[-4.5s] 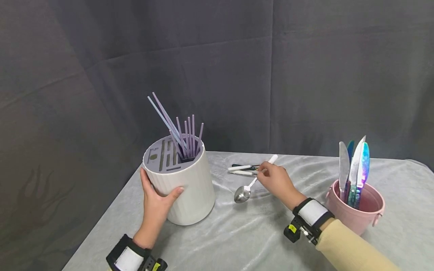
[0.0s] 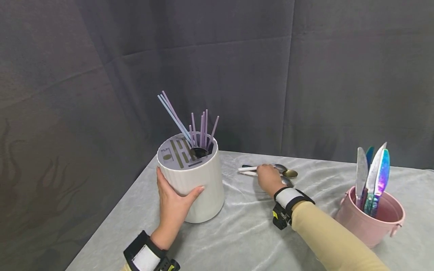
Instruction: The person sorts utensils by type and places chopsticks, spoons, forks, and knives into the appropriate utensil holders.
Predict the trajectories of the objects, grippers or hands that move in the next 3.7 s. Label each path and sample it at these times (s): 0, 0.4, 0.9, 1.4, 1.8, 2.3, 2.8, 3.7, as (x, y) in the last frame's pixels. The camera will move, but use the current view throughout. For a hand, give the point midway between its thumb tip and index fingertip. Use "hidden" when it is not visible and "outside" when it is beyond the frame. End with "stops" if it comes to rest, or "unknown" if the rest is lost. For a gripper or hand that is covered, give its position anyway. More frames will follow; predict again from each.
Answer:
silver spoon with black-and-white patterned handle: hidden (262, 180) (261, 182) (262, 185) (262, 184) (266, 182) (267, 161) (233, 119)

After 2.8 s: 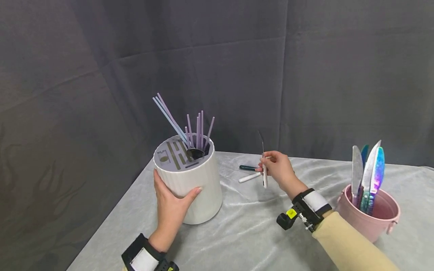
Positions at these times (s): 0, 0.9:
silver spoon with black-and-white patterned handle: (264, 161) (229, 120)
right hand: (259, 157) (223, 126)

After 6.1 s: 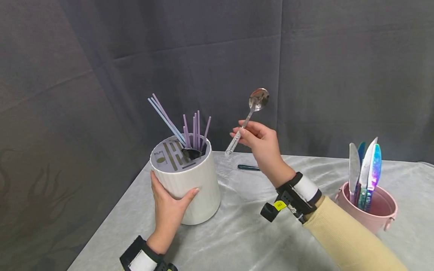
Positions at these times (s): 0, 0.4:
silver spoon with white speckled handle: (246, 123) (222, 117)
right hand: (238, 128) (217, 120)

